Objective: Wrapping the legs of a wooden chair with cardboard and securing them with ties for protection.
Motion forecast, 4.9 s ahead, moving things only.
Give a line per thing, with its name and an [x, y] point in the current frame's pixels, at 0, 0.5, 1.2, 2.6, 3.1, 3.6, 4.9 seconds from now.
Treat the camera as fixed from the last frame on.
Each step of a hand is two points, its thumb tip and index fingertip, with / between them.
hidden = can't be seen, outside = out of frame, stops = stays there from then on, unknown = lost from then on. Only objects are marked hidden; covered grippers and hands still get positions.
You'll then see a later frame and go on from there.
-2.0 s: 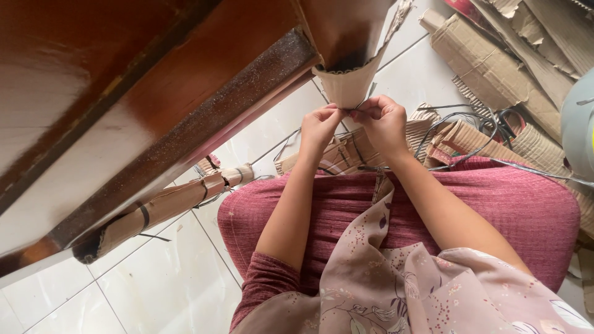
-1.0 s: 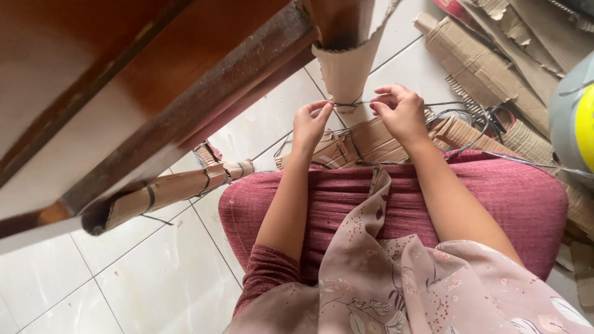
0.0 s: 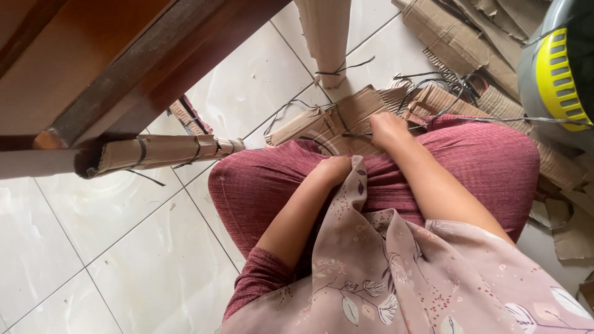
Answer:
black plastic tie strip: [360, 135] [355, 109] [356, 62] [369, 63] [372, 74] [366, 89] [328, 70]
left hand: [360, 167]/[357, 166] [356, 110]/[348, 112] [312, 74]/[319, 72] [312, 64]/[313, 60] [303, 75]/[295, 70] [309, 65]/[307, 57] [343, 102]/[343, 102]
right hand: [373, 141]/[373, 130] [368, 114]/[366, 110] [397, 58]/[398, 53] [352, 37]/[356, 48] [358, 32]/[361, 41] [350, 43]/[357, 49] [348, 50]/[347, 49]

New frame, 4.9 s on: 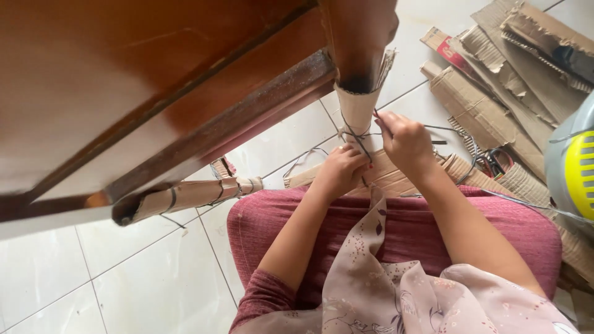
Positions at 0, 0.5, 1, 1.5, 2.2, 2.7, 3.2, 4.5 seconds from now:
left hand: [367, 165]/[367, 165] [354, 169]/[356, 168] [365, 154]/[369, 150] [359, 142]/[362, 139] [352, 133]/[354, 128] [348, 135]/[349, 128] [371, 154]/[365, 136] [344, 144]/[348, 148]
right hand: [378, 122]/[377, 120] [361, 162]/[364, 163] [356, 163]/[353, 153] [359, 144]/[358, 132] [354, 147]/[351, 146] [362, 148]/[360, 148] [365, 149]/[365, 147] [359, 149]/[360, 144]

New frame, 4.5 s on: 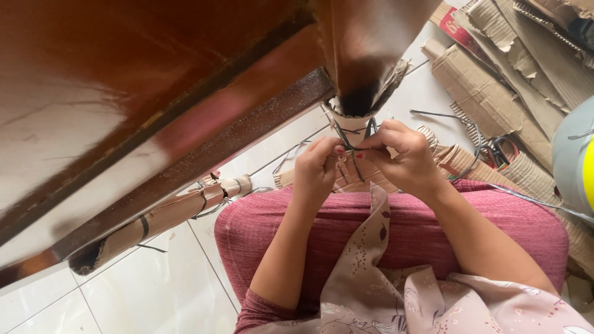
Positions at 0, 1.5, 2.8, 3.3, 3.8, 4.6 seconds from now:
black plastic tie strip: [354, 148] [361, 122] stops
left hand: [341, 145]/[345, 148] [342, 137]/[353, 144] [356, 131]/[362, 131] [353, 130]/[363, 136] [351, 130]/[361, 129] [349, 127]/[351, 120]
right hand: [358, 151]/[360, 146] [382, 106]/[388, 107] [365, 132]/[360, 129] [364, 131]/[363, 132] [367, 128]/[366, 129] [372, 125]/[359, 133]

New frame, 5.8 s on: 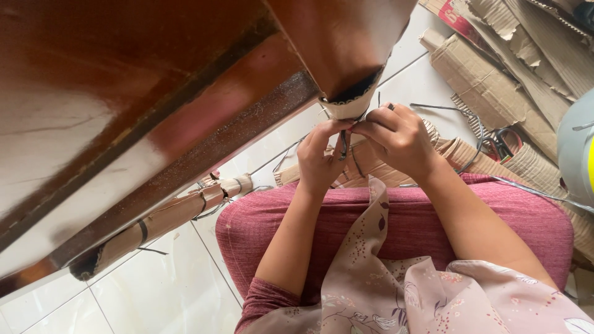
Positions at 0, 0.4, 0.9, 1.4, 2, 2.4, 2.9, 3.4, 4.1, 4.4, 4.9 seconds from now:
black plastic tie strip: [436, 107] [436, 107] [436, 107] [436, 107] [436, 107] [436, 107] [436, 107] [436, 107] [436, 107] [436, 99] [438, 87]
left hand: [346, 127]/[351, 123] [346, 128]/[351, 124] [347, 128]/[354, 123] [349, 127]/[352, 124] [359, 135]/[354, 133] [350, 132]/[352, 128] [326, 140]/[332, 129] [388, 224]/[390, 206] [409, 204]/[414, 189] [405, 201]/[409, 187] [400, 197]/[404, 180]
right hand: [356, 125]/[355, 128] [355, 125]/[354, 128] [358, 123]/[354, 127] [357, 126]/[355, 128] [359, 126]/[356, 125] [357, 127]/[354, 131] [404, 117]/[406, 99] [409, 182]/[410, 170] [446, 150]/[463, 142] [442, 134]/[450, 130] [448, 98]/[446, 99]

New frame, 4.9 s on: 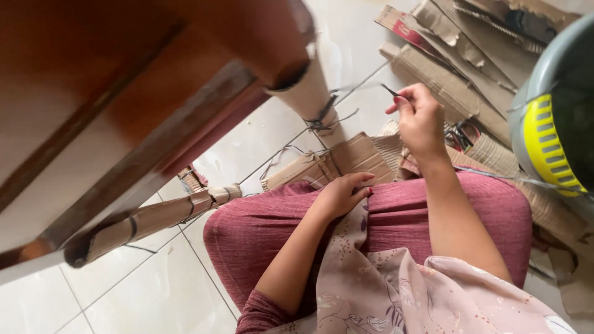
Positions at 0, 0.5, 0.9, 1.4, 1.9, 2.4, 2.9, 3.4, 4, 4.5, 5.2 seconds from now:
black plastic tie strip: [388, 89] [352, 49] [341, 79] [286, 114] [333, 122] [307, 134] [305, 134] [314, 136] [311, 127] [303, 111] [318, 130]
left hand: [370, 190]/[374, 175] [282, 138]/[262, 120] [286, 119]/[283, 103] [278, 143]/[282, 142] [292, 141]/[315, 129] [283, 143]/[299, 131] [274, 142]/[275, 132] [304, 144]/[303, 141] [280, 133]/[279, 143] [293, 145]/[292, 155] [291, 130]/[306, 117]
right hand: [396, 97]/[395, 98] [352, 55]/[350, 61] [335, 72]/[330, 81] [355, 86]/[344, 77] [316, 144]/[300, 155] [306, 125]/[304, 137] [310, 125]/[309, 135] [313, 132]/[312, 132] [343, 128]/[333, 134] [346, 76]/[345, 88] [311, 146]/[304, 142]

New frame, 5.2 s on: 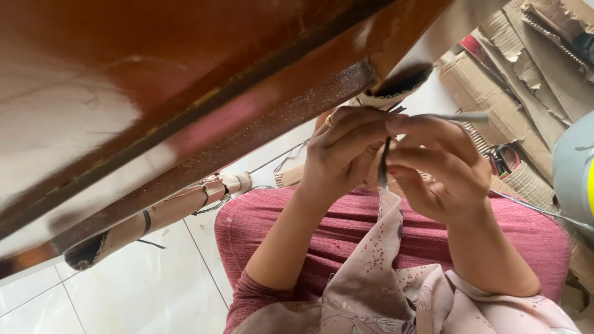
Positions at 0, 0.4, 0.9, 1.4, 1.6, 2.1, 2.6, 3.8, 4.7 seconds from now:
black plastic tie strip: [389, 135] [385, 125] [379, 125] [377, 119] [370, 116] [374, 121] [374, 118] [382, 89] [382, 89]
left hand: [377, 137]/[398, 123] [381, 135]/[394, 125] [365, 134]/[375, 118] [369, 131]/[353, 123] [364, 131]/[346, 124] [360, 130]/[344, 125] [382, 137]/[355, 125] [418, 224]/[438, 220] outside
right hand: [396, 160]/[391, 154] [400, 133]/[399, 136] [395, 124]/[386, 123] [387, 123]/[392, 117] [390, 124]/[381, 119] [386, 128]/[378, 125] [389, 126]/[381, 123] [431, 226]/[427, 215] outside

